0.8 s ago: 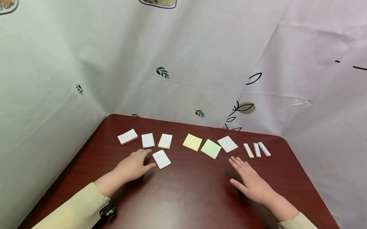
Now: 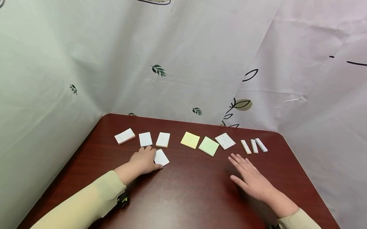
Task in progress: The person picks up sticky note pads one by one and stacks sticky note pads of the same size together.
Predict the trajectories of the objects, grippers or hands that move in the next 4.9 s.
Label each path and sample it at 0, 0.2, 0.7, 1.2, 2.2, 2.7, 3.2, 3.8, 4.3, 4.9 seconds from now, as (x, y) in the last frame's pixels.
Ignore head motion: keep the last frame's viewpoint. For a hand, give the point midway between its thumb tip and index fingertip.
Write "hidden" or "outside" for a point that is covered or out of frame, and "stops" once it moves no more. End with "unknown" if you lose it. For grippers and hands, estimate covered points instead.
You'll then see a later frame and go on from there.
pink sticky note pad with white backing: (161, 158) (161, 160) (164, 164) (167, 170) (168, 172) (169, 172) (171, 172) (170, 167) (164, 165) (169, 172)
left hand: (155, 161) (155, 162) (159, 167) (163, 173) (164, 170) (169, 167) (171, 167) (169, 166) (161, 163) (162, 168)

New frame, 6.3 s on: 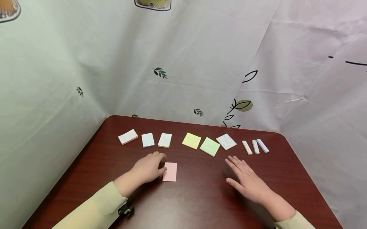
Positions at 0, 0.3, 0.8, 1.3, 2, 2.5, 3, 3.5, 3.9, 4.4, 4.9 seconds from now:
left hand: (162, 165) (158, 157) (150, 158) (150, 160) (146, 164) (144, 163) (145, 163) (146, 163) (147, 162) (149, 157) (157, 144)
right hand: (224, 172) (225, 170) (223, 168) (205, 171) (173, 173) stops

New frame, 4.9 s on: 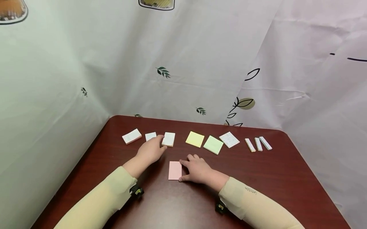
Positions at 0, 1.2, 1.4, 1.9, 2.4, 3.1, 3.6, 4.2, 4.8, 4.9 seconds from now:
yellow rectangular sticky note pad with white backing: (169, 139) (169, 139) (169, 139) (169, 139) (169, 139) (168, 140) (167, 140) (165, 149) (158, 164) (157, 165)
left hand: (162, 143) (171, 135) (170, 135) (169, 136) (169, 138) (167, 134) (166, 134) (164, 142) (158, 159) (158, 160)

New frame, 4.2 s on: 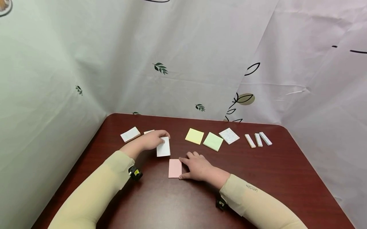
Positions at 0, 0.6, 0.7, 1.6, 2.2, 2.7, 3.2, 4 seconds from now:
yellow rectangular sticky note pad with white backing: (163, 147) (157, 163) (156, 163) (155, 166) (156, 167) (156, 167) (157, 167) (160, 168)
left hand: (163, 140) (157, 157) (157, 159) (158, 162) (159, 160) (155, 159) (157, 164) (157, 165)

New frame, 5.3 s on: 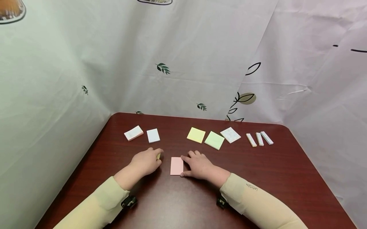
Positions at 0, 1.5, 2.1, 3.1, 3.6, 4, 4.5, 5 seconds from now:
left hand: (158, 158) (151, 155) (155, 162) (154, 163) (154, 165) (155, 164) (156, 162) (159, 160)

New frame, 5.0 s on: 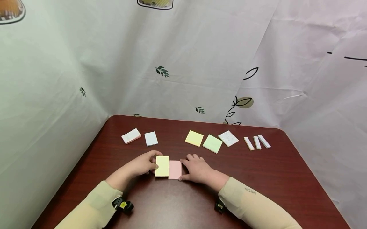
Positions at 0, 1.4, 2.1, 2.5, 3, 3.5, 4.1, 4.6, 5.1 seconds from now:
yellow rectangular sticky note pad with white backing: (162, 166) (169, 169) (169, 169) (171, 169) (173, 169) stops
left hand: (157, 163) (165, 167) (165, 167) (167, 167) (169, 167) (171, 167) stops

